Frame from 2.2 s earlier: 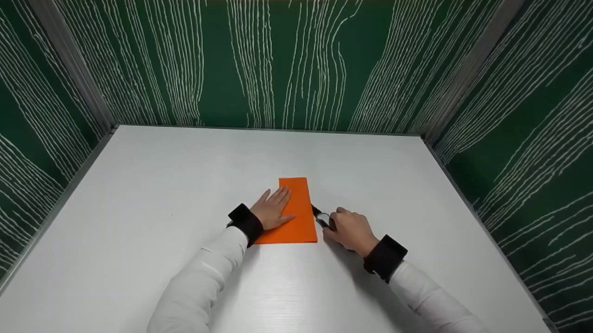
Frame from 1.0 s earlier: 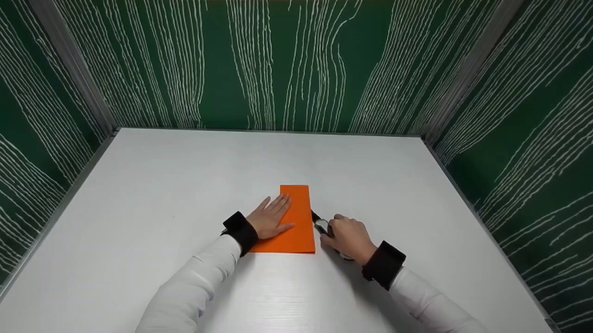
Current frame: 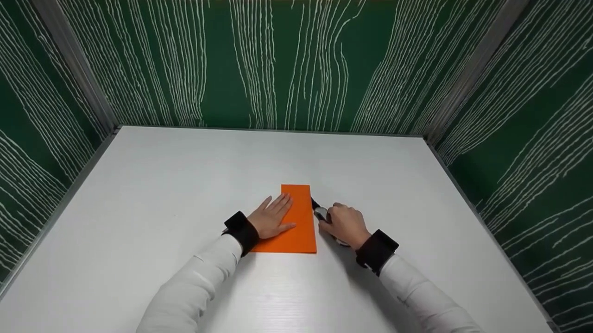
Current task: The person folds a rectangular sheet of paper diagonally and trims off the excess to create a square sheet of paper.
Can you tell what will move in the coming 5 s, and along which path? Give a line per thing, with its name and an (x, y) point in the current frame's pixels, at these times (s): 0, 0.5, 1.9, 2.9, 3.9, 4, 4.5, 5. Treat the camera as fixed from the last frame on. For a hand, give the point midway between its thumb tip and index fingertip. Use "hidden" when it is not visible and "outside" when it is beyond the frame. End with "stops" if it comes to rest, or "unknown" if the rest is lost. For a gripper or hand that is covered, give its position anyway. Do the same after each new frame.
utility knife: (326, 217) (325, 211) (334, 205) (394, 212) (393, 211) (395, 216) stops
right hand: (338, 222) (337, 214) (346, 209) (405, 214) (397, 199) (390, 195) (326, 214) (303, 223)

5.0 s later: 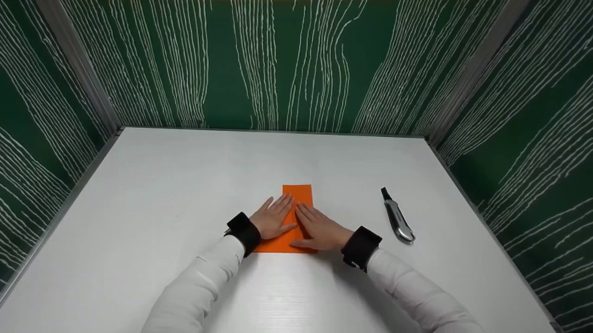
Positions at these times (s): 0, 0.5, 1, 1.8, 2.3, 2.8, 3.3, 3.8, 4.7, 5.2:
orange paper strip: (298, 217) (298, 217) (299, 218) (300, 218) (301, 218) (317, 219) (334, 220) (338, 219) (345, 218) (345, 218)
left hand: (307, 210) (306, 211) (303, 213) (292, 220) stops

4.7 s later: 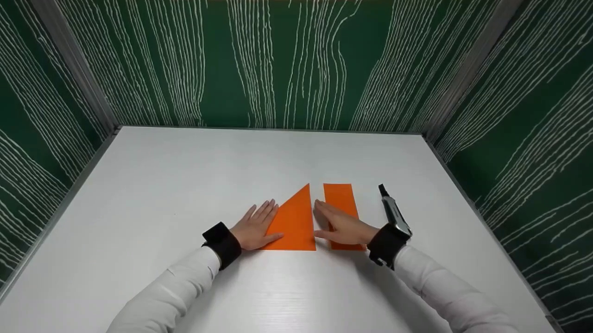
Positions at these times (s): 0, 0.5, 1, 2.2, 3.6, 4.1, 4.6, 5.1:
orange paper sheet: (291, 227) (291, 227) (289, 224) (282, 215) (278, 223) (278, 221) stops
right hand: (326, 216) (318, 216) (318, 200) (305, 188) (316, 206) (323, 203) (306, 213) (305, 211)

